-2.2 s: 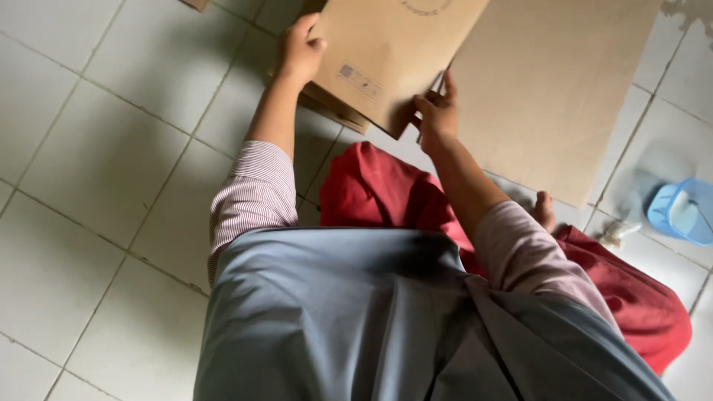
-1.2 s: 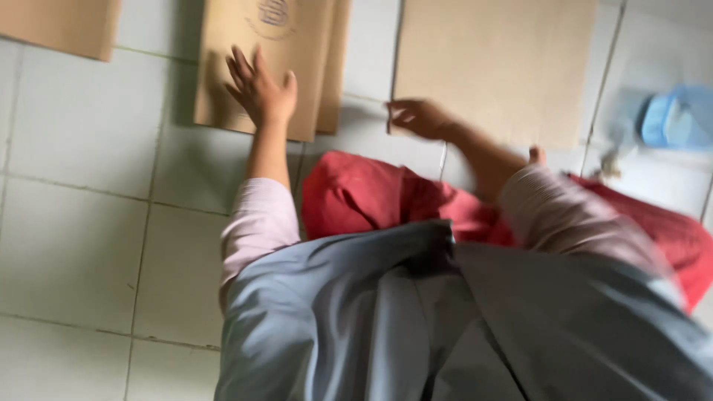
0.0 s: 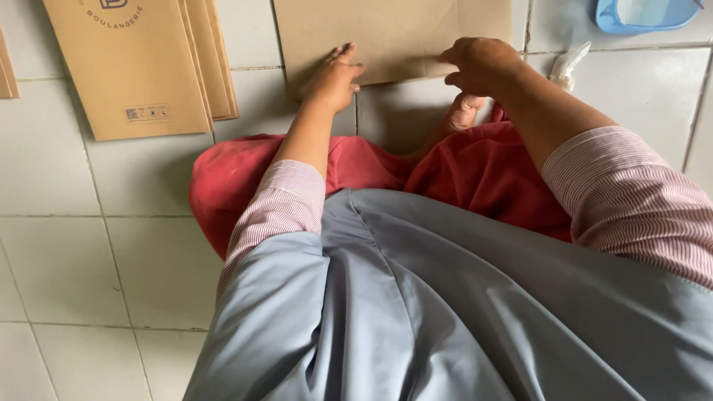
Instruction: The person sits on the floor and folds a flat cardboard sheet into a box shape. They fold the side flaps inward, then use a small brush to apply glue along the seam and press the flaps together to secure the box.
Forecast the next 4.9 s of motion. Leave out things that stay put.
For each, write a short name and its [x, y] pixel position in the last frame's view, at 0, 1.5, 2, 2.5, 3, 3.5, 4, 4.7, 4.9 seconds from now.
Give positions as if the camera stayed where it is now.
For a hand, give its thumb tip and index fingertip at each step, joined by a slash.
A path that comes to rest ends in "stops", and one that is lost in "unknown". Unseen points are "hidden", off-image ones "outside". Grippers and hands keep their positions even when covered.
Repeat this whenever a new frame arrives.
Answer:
large brown cardboard sheet with printed logo: [392, 22] outside outside [352, 1] [359, 6] [363, 9] [361, 11] [347, 3] [343, 5]
left hand: [356, 88]/[365, 68] [374, 55]/[377, 12] [372, 36]/[368, 6] [384, 39]/[378, 10] [351, 34]/[344, 13] [352, 37]/[343, 21] [358, 41]/[342, 21] [362, 46]/[339, 16] [364, 54]/[336, 20]

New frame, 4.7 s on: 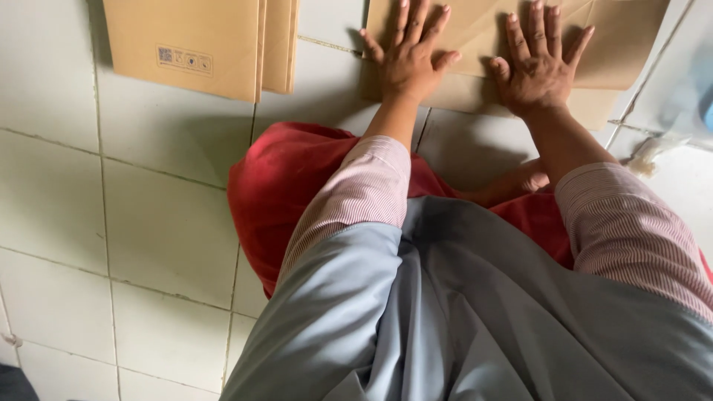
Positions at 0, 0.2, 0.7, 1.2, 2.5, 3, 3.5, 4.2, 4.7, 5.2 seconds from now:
large brown cardboard sheet with printed logo: [501, 25] [498, 28] [508, 24] [504, 31] [505, 39] [504, 41] [507, 36] [506, 38] [525, 3] [525, 3]
left hand: [459, 51]/[447, 6] [460, 62]/[442, 11] [463, 65]/[445, 4] [460, 70]/[447, 6] [458, 67]/[440, 8] [459, 65]/[440, 6] [459, 68]/[445, 0] [458, 66]/[442, 1] [412, 52]/[393, 7] [347, 47]/outside
right hand: [488, 52]/[511, 11] [483, 55]/[506, 14] [489, 57]/[507, 13] [484, 60]/[507, 16] [484, 66]/[516, 25] unknown

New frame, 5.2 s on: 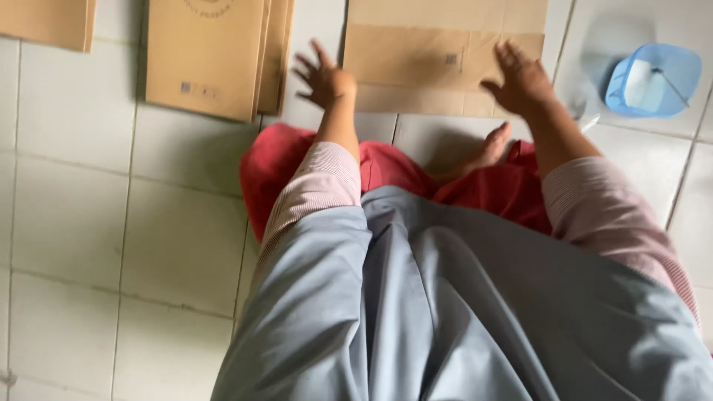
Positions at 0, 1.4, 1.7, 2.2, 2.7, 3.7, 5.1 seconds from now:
large brown cardboard sheet with printed logo: [446, 20] [446, 20] [433, 2] outside [446, 11] outside [464, 31]
left hand: [330, 79]/[310, 44] [373, 82]/[363, 63] [355, 67]/[352, 57] [340, 51]/[333, 58] [353, 77]/[347, 62] outside [355, 49]/[369, 37]
right hand: [479, 83]/[494, 44] [430, 79]/[432, 66] [413, 84]/[411, 56] [435, 92]/[427, 85] [431, 108]/[428, 87] [439, 88]/[448, 51] [426, 21]/outside

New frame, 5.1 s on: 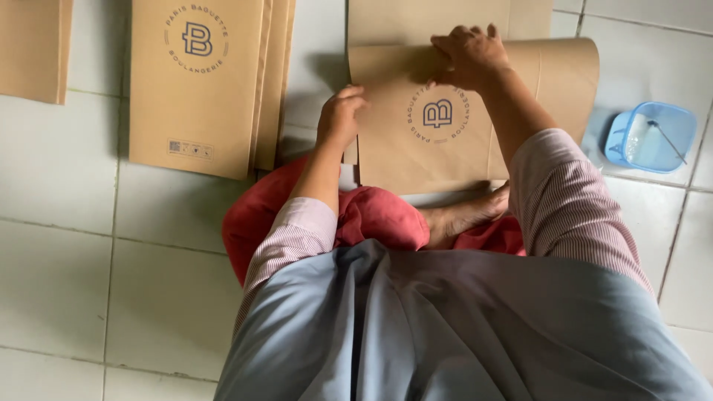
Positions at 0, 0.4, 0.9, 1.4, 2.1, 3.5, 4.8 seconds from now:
large brown cardboard sheet with printed logo: [468, 106] [478, 134] [510, 194] [526, 224] [526, 233] [523, 219] [476, 204]
left hand: [353, 109]/[367, 98] [385, 128]/[379, 94] [403, 213]/[402, 199] [423, 251]/[418, 248] [418, 255]/[418, 242] [401, 254]/[400, 249] [426, 219]/[419, 223]
right hand: [427, 88]/[433, 42] [453, 140]/[468, 91] [475, 207]/[502, 182] [448, 259]/[468, 221] [432, 271]/[432, 248] [455, 237]/[453, 228] [491, 217]/[499, 208]

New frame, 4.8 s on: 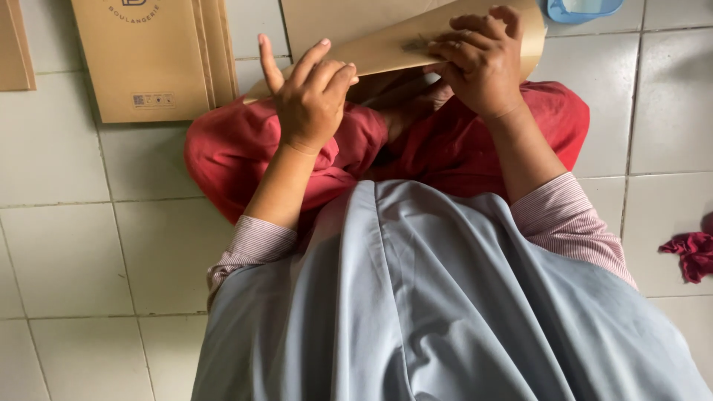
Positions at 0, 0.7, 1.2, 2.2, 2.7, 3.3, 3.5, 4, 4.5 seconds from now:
large brown cardboard sheet with printed logo: [407, 50] [403, 51] [399, 55] [401, 58] [405, 56] [397, 61] [391, 51] [407, 47] [407, 34]
left hand: [357, 66]/[353, 74] [336, 64]/[334, 75] [333, 66]/[330, 79] [363, 66]/[363, 67] [379, 59]/[371, 64] [381, 41]/[368, 60] [385, 35]/[375, 49] [390, 24]/[384, 44] [338, 13]/[329, 26]
right hand: [422, 58]/[428, 47] [465, 71]/[478, 30] [470, 46]/[471, 41] [380, 57]/[396, 64] [475, 39]/[476, 47] [558, 7]/[548, 31] [518, 10]/outside [410, 33]/[406, 24] [431, 3]/[445, 8]

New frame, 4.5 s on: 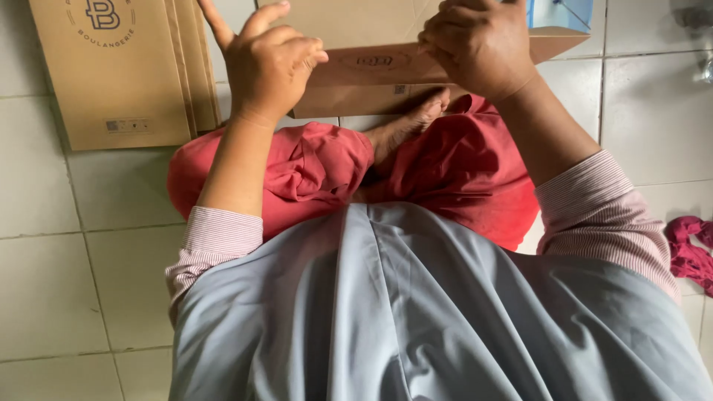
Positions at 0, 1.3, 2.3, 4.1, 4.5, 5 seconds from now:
large brown cardboard sheet with printed logo: [396, 65] [373, 47] [385, 17] stops
left hand: [327, 44]/[318, 55] [328, 54]/[320, 37] [351, 102]/[347, 68] [316, 79]/[318, 66] [316, 72]/[316, 73] [317, 76]/[316, 75]
right hand: [419, 36]/[432, 41] [509, 30]/[507, 28] [485, 51]/[500, 33] unknown

